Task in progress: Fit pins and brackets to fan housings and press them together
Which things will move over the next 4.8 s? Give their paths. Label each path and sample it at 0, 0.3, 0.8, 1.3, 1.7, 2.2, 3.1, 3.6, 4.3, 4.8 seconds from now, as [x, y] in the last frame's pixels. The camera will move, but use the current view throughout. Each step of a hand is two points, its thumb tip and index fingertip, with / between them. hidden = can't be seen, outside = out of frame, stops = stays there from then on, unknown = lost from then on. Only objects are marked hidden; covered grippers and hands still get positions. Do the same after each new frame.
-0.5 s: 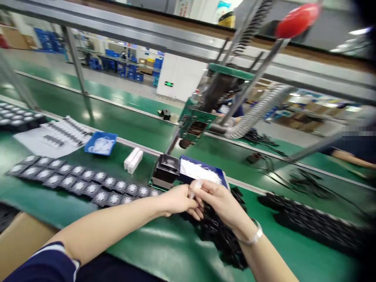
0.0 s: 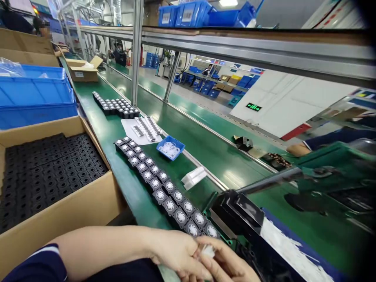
bunch of small white plastic pins: [207, 252] [190, 237] [181, 230] [188, 234] [193, 232] [189, 233] [190, 236] [192, 239] [183, 226] [184, 231]
left hand: outside [197, 262]/[172, 259] [189, 245]/[173, 254] [193, 239]/[181, 256] [200, 238]/[194, 253] [195, 238]/[192, 251] [198, 242]/[194, 254] [199, 243]/[195, 259] [190, 230]/[191, 243] [192, 235]/[184, 252]

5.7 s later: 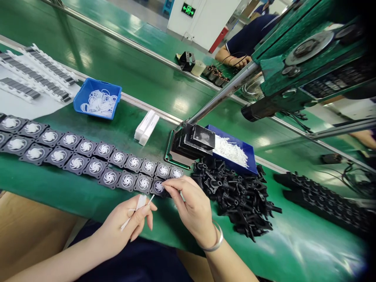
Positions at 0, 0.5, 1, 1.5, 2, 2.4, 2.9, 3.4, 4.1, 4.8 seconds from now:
bunch of small white plastic pins: [141, 203] [143, 207] [134, 207] [133, 210] [135, 208] [128, 203] [126, 203] [130, 211] [130, 210] [116, 206]
left hand: [148, 204]/[154, 213] [149, 207]/[149, 228] [143, 211]/[141, 220] [141, 212]/[139, 227] [140, 210]/[139, 234] [135, 207]/[135, 230] [133, 205]/[138, 219] [139, 218]/[140, 230] [137, 213]/[137, 231] [124, 206]/[129, 227]
right hand: [167, 188]/[164, 187] [151, 212]/[155, 188] [159, 166]/[154, 164] [152, 169]/[159, 162] [133, 214]/[146, 214] [135, 208]/[140, 208] [155, 182]/[151, 183] [147, 188]/[158, 177] [144, 200]/[150, 185] [132, 197]/[130, 202]

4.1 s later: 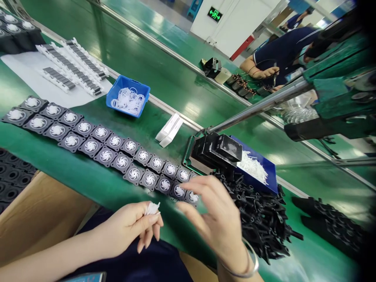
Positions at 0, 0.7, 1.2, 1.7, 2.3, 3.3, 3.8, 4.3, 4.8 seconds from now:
bunch of small white plastic pins: [152, 208] [142, 202] [140, 206] [138, 201] [138, 200] [134, 200] [131, 201] [127, 196] [122, 193]
left hand: [162, 213]/[158, 230] [153, 204]/[151, 225] [148, 207]/[151, 225] [147, 203]/[147, 220] [144, 201]/[149, 217] [142, 202]/[143, 216] [135, 203]/[142, 216] [132, 197]/[136, 210] [123, 195]/[132, 205]
right hand: [173, 202]/[179, 188] [160, 196]/[159, 201] [169, 160]/[164, 158] [162, 162]/[165, 162] [140, 202]/[149, 205] [154, 187]/[163, 178] [144, 197]/[152, 202] [145, 152]/[145, 154] [140, 168]/[149, 161]

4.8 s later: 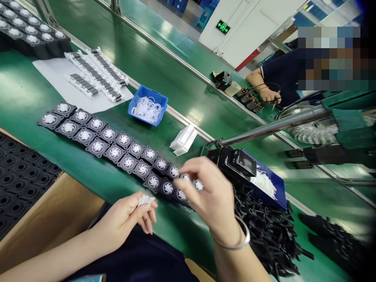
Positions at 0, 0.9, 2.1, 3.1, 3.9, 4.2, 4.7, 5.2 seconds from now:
bunch of small white plastic pins: [146, 201] [140, 195] [133, 188] [130, 185] [130, 186] [130, 189] [121, 184] [125, 186]
left hand: [149, 203]/[154, 212] [145, 195]/[153, 198] [139, 190]/[145, 196] [136, 187]/[141, 193] [136, 187]/[142, 195] [135, 189]/[141, 198] [130, 185]/[134, 196] [131, 188]/[139, 191]
right hand: [171, 179]/[178, 172] [163, 183]/[158, 181] [166, 153]/[162, 153] [150, 150]/[149, 142] [145, 174]/[146, 163] [147, 182]/[146, 188] [149, 168]/[144, 167] [142, 177]/[144, 162]

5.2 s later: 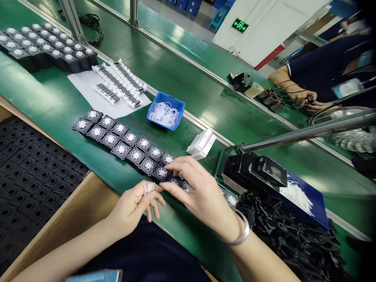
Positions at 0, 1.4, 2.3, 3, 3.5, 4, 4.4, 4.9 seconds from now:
bunch of small white plastic pins: [149, 188] [137, 180] [134, 180] [137, 182] [124, 177] [124, 176] [126, 177] [107, 175]
left hand: [155, 190]/[161, 194] [145, 181]/[151, 186] [140, 181]/[147, 184] [143, 184]/[150, 194] [132, 177]/[138, 178] [131, 175]/[139, 180] [132, 178]/[142, 187] [114, 172]/[124, 177]
right hand: [168, 180]/[169, 166] [158, 149]/[162, 144] [153, 164]/[148, 162] [137, 185]/[140, 185] [147, 135]/[144, 136] [141, 139]/[144, 139] [127, 177]/[133, 182] [135, 151]/[131, 151]

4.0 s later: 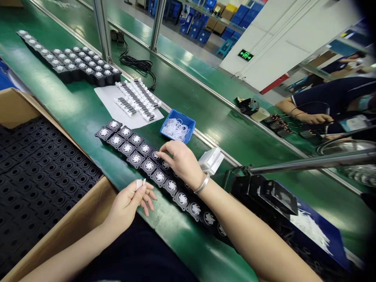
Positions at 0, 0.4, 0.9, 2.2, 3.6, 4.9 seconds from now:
bunch of small white plastic pins: [140, 184] [142, 185] [125, 181] hidden [90, 121] [96, 133]
left hand: [147, 184]/[152, 190] [149, 187]/[156, 197] [132, 179]/[139, 185] unknown
right hand: [159, 151]/[161, 151] [147, 186]/[151, 190] [153, 161]/[149, 161] [139, 131]/[135, 124] [130, 120]/[127, 125] [132, 116]/[124, 121]

